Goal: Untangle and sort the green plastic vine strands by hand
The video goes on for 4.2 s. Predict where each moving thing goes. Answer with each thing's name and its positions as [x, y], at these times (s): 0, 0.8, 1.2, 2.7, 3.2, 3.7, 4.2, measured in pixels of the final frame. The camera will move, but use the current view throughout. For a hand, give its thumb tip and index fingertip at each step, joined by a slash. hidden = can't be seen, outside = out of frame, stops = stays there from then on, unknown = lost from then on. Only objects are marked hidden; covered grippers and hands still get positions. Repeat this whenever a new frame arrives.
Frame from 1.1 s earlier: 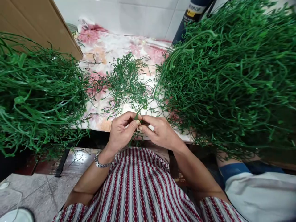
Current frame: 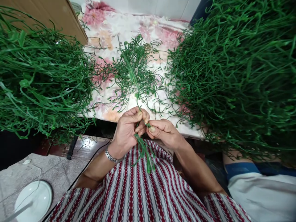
long green plastic vine sprig: [139, 108] [149, 114] [135, 107] [142, 116] [145, 122] [144, 128] [140, 115]
left hand: [145, 113]/[143, 119] [152, 124]/[143, 131] [145, 110]/[141, 119] [143, 121]/[142, 122] [144, 126]/[138, 131] [143, 133]/[134, 138] [143, 121]/[136, 127]
right hand: [149, 129]/[154, 139] [150, 132]/[155, 139] [157, 130]/[155, 139] [145, 125]/[148, 127] [147, 126]/[147, 126] [147, 132]/[148, 137] [147, 121]/[147, 127]

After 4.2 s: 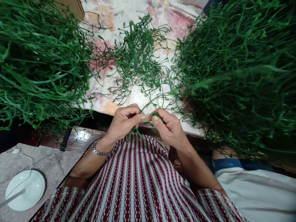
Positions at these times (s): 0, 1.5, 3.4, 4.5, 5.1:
long green plastic vine sprig: [144, 109] [136, 95] hidden hidden hidden
tangled green plastic vine sprig: hidden hidden hidden [149, 103] [150, 110]
left hand: [148, 117]/[140, 123] [147, 100]/[144, 108] unknown
right hand: [152, 117]/[151, 123] [154, 119]/[151, 120] [224, 68]/[242, 28] [164, 97]/[159, 95] [162, 108]/[157, 104]

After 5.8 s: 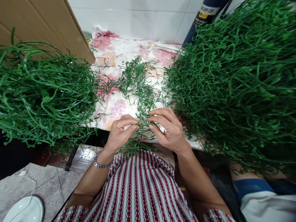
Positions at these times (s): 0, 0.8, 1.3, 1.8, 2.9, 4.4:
tangled green plastic vine sprig: [140, 129] [140, 135] [139, 136] [138, 135] [139, 132] [137, 131]
left hand: [138, 126]/[140, 126] [139, 129]/[140, 135] [140, 129]/[142, 131] [137, 127]/[139, 127] [140, 134]/[140, 133] [134, 129]/[136, 131]
right hand: [151, 125]/[147, 121] [145, 133]/[143, 130] [151, 129]/[153, 128] [154, 124]/[157, 124] [143, 129]/[147, 128] [140, 133]/[137, 123]

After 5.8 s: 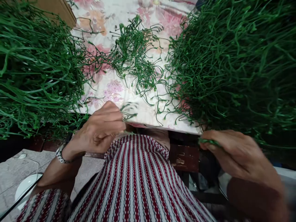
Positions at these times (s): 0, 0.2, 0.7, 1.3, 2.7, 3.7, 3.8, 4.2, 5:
tangled green plastic vine sprig: [125, 120] [135, 123] [131, 116] [133, 113] [130, 115] [135, 116] [137, 119] [141, 121] [139, 127]
small bunch of green vine bits: hidden [199, 125] [161, 115] [154, 107] [146, 111] [149, 125] [149, 127] [153, 126] [148, 143]
left hand: [131, 131]/[128, 140] [139, 117]/[141, 121] [134, 103]/[135, 100] [124, 106]/[125, 97] [129, 106]/[132, 108] [133, 116]/[132, 122] [136, 119]/[134, 125] [139, 121]/[138, 126] [140, 135]/[134, 145]

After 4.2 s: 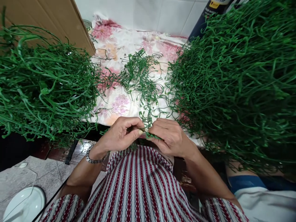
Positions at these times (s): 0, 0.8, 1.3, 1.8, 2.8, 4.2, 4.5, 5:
tangled green plastic vine sprig: [144, 131] [142, 136] [147, 139] [147, 140] [145, 138] [130, 134] [132, 133] [141, 130]
small bunch of green vine bits: [154, 136] [150, 151] [156, 157] [157, 156] [151, 150] [196, 124] [166, 126] [160, 126]
left hand: [143, 131]/[142, 135] [143, 144]/[137, 152] [147, 150]/[143, 155] [147, 149]/[143, 155] [142, 145]/[136, 151] [133, 128]/[133, 132] [131, 128]/[134, 131] [141, 123]/[145, 114]
right hand: [148, 137]/[151, 138] [156, 145]/[158, 152] [159, 149]/[163, 158] [157, 149]/[158, 157] [149, 148]/[155, 151] [180, 123]/[174, 123] [151, 129]/[151, 118] [154, 125]/[153, 123]

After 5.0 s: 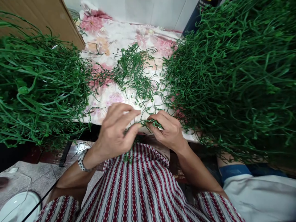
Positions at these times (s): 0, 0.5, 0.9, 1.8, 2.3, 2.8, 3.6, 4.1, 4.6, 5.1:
tangled green plastic vine sprig: [136, 129] [138, 135] [127, 141] [131, 143] [137, 133] [132, 131] [134, 134] [136, 136] [130, 138] [133, 135]
small bunch of green vine bits: [156, 124] [152, 133] [170, 142] [164, 158] [170, 129] [165, 124] [151, 124] [147, 137] [163, 129] [147, 125]
left hand: [136, 122]/[140, 113] [142, 131]/[142, 137] [137, 137]/[137, 143] [128, 147]/[133, 156] [143, 116]/[141, 118] [146, 111]/[142, 115] [143, 122]/[143, 120] [139, 136]/[136, 143] [140, 126]/[139, 128] [141, 116]/[139, 117]
right hand: [150, 123]/[148, 121] [150, 132]/[149, 133] [163, 144]/[167, 149] [154, 154]/[159, 158] [159, 126]/[161, 127] [152, 120]/[152, 121] [142, 124]/[143, 123] [142, 139]/[142, 140] [152, 130]/[151, 130] [133, 129]/[137, 117]

